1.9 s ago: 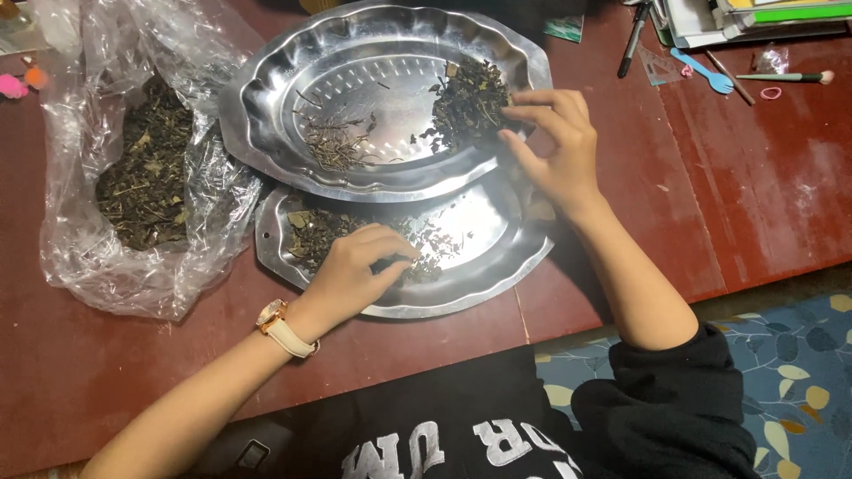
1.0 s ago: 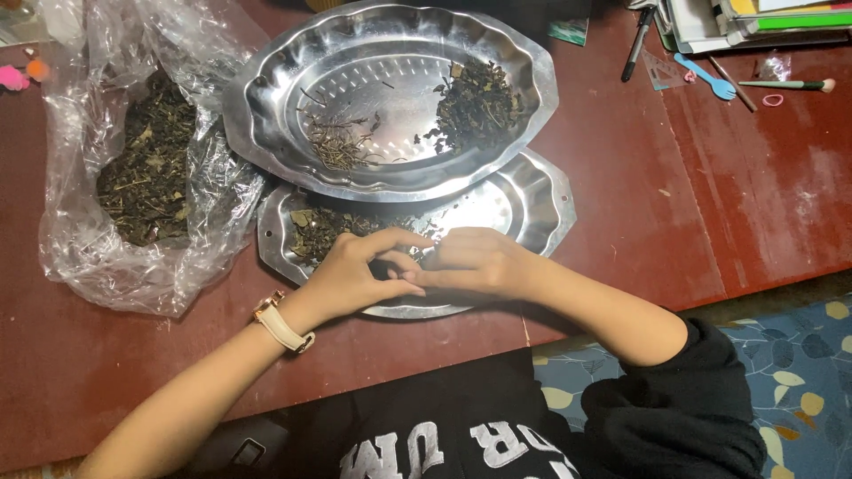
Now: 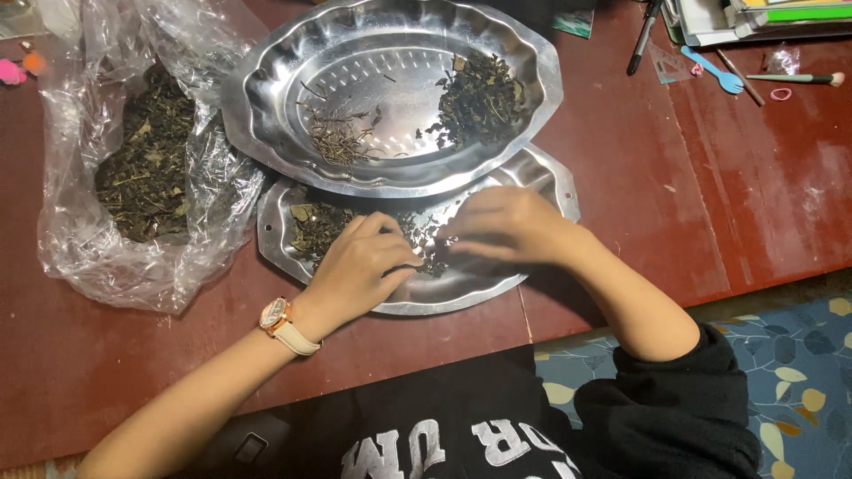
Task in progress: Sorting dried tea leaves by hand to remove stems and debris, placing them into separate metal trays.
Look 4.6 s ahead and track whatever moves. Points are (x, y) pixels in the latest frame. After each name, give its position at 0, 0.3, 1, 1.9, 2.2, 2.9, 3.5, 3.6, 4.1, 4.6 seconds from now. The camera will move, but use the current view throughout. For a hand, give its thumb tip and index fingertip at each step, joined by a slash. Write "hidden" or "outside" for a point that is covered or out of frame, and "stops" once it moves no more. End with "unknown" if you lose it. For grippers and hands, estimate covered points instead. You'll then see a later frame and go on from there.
left hand: (412, 272)/(412, 267) (413, 257)/(417, 251) (400, 237)/(410, 226) (413, 249)/(416, 243) (429, 279)/(440, 284) (415, 260)/(437, 265) (413, 252)/(415, 248) (416, 258)/(414, 252) (410, 269)/(407, 265) (405, 251)/(409, 248)
right hand: (448, 248)/(446, 240) (439, 260)/(448, 261) (451, 244)/(441, 228) (445, 234)/(432, 232) (443, 285)/(426, 278) (501, 185)/(490, 176) (476, 196)/(468, 191) (486, 263)/(486, 253) (436, 262)/(434, 242) (424, 261)/(431, 255)

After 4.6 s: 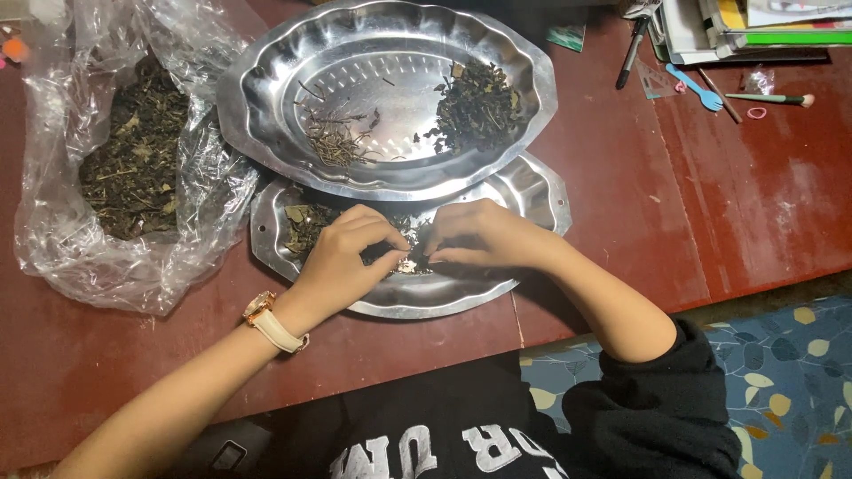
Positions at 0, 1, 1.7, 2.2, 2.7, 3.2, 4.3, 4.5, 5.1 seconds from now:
left hand: (401, 254)/(405, 251) (406, 251)/(409, 241) (406, 255)/(409, 250) (408, 253)/(418, 247) (409, 255)/(418, 253) (400, 265)/(404, 258) (383, 241)/(405, 247) (388, 244)/(408, 252) (391, 247)/(411, 253)
right hand: (421, 264)/(428, 258) (433, 247)/(421, 244) (419, 257)/(410, 249) (426, 261)/(419, 259) (500, 146)/(494, 126) (443, 257)/(438, 249) (471, 246)/(470, 219) (455, 253)/(458, 222) (448, 255)/(454, 251)

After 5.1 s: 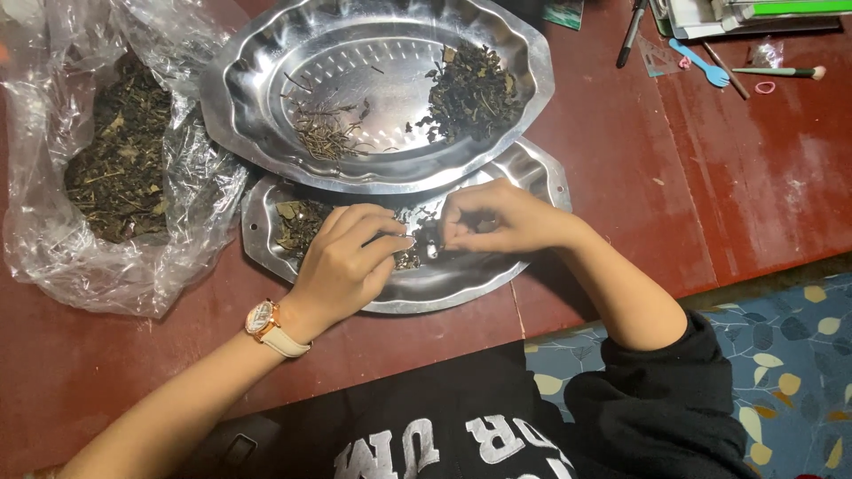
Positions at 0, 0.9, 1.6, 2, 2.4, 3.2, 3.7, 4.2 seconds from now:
thin pale tea stem: hidden hidden hidden (421, 247) (422, 254) (361, 176) hidden hidden
left hand: (385, 242)/(406, 248) (335, 181)/(331, 189) (379, 210)/(376, 213) (416, 251)/(413, 253) (420, 257)/(416, 259) (343, 178)/(347, 181) (376, 209)/(380, 211) (412, 251)/(412, 255)
right hand: (443, 249)/(449, 245) (441, 211)/(446, 205) (470, 230)/(442, 195) (423, 246)/(435, 250) (423, 255)/(434, 263) (440, 210)/(445, 211) (439, 235)/(439, 219) (420, 258)/(425, 256)

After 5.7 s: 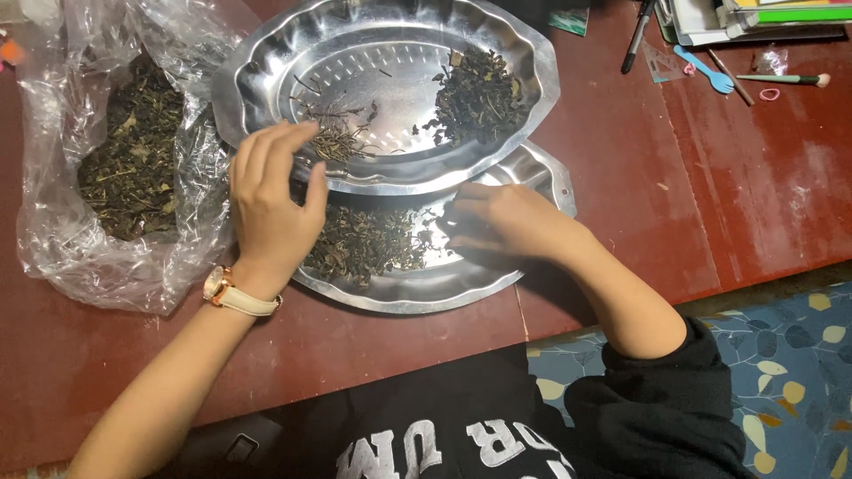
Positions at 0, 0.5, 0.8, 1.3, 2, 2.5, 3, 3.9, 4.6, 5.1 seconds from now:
left hand: (315, 159)/(317, 130) (384, 215)/(388, 214) (397, 226)/(397, 229) (400, 228)/(396, 233) (404, 233)/(398, 236) (406, 236)/(400, 239) (407, 237)/(402, 240) (407, 241)/(401, 243) stops
right hand: (454, 246)/(454, 219) (468, 255)/(466, 213) (453, 247)/(455, 220) (469, 239)/(470, 218) (474, 243)/(473, 216) (467, 238)/(465, 225) (476, 178)/(473, 163) (454, 239)/(447, 223) (457, 246)/(456, 235) (460, 243)/(449, 227)

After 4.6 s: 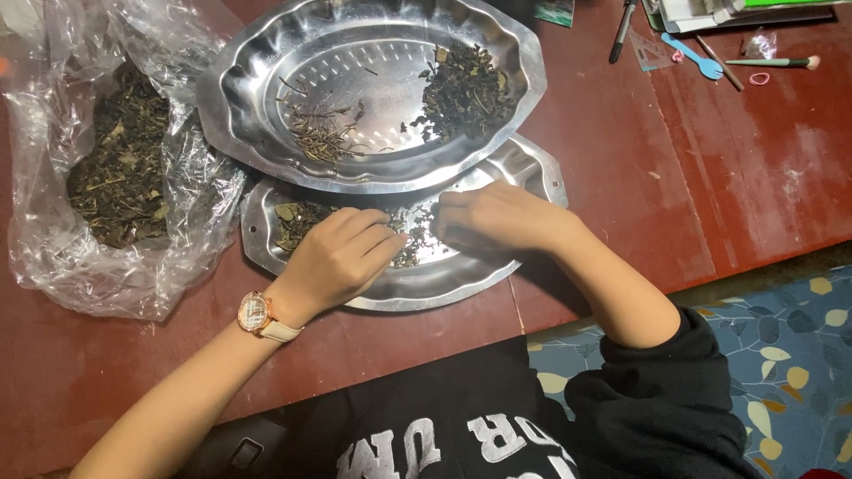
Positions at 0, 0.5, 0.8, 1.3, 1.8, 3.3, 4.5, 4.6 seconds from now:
short dark tea stem: (359, 110) (359, 110) (359, 110) (359, 110) (359, 110) (359, 110) (346, 129) hidden
left hand: (399, 243)/(395, 243) (399, 244)/(396, 244) (401, 245)/(398, 245) (399, 239)/(393, 250) (401, 249)/(397, 249) (405, 242)/(386, 260) (402, 253)/(397, 253) (403, 256)/(397, 250)
right hand: (449, 243)/(447, 232) (452, 241)/(441, 225) (426, 199)/(432, 195) (381, 134)/(380, 135) (407, 135)/(414, 127) (382, 124)/(374, 86) (368, 135)/(347, 101) (382, 146)/(377, 125)

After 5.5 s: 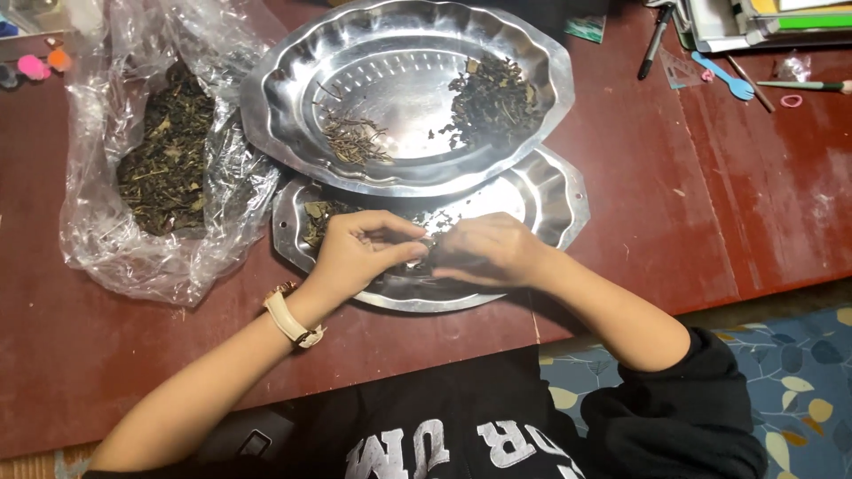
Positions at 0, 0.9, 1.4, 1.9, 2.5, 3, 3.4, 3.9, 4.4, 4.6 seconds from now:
left hand: (424, 251)/(424, 229) (418, 240)/(422, 226) (419, 236)/(425, 225) (417, 236)/(427, 225) (419, 251)/(423, 225) (415, 242)/(425, 226) (421, 252)/(422, 229) (345, 161)/(353, 144) (407, 242)/(406, 244) (414, 268)/(405, 262)
right hand: (435, 271)/(446, 256) (443, 227)/(443, 228) (438, 232)/(439, 232) (432, 242)/(436, 243) (432, 237)/(432, 237) (437, 240)/(431, 240) (439, 248)/(432, 242) (439, 233)/(431, 227) (438, 239)/(439, 239) (436, 266)/(439, 261)

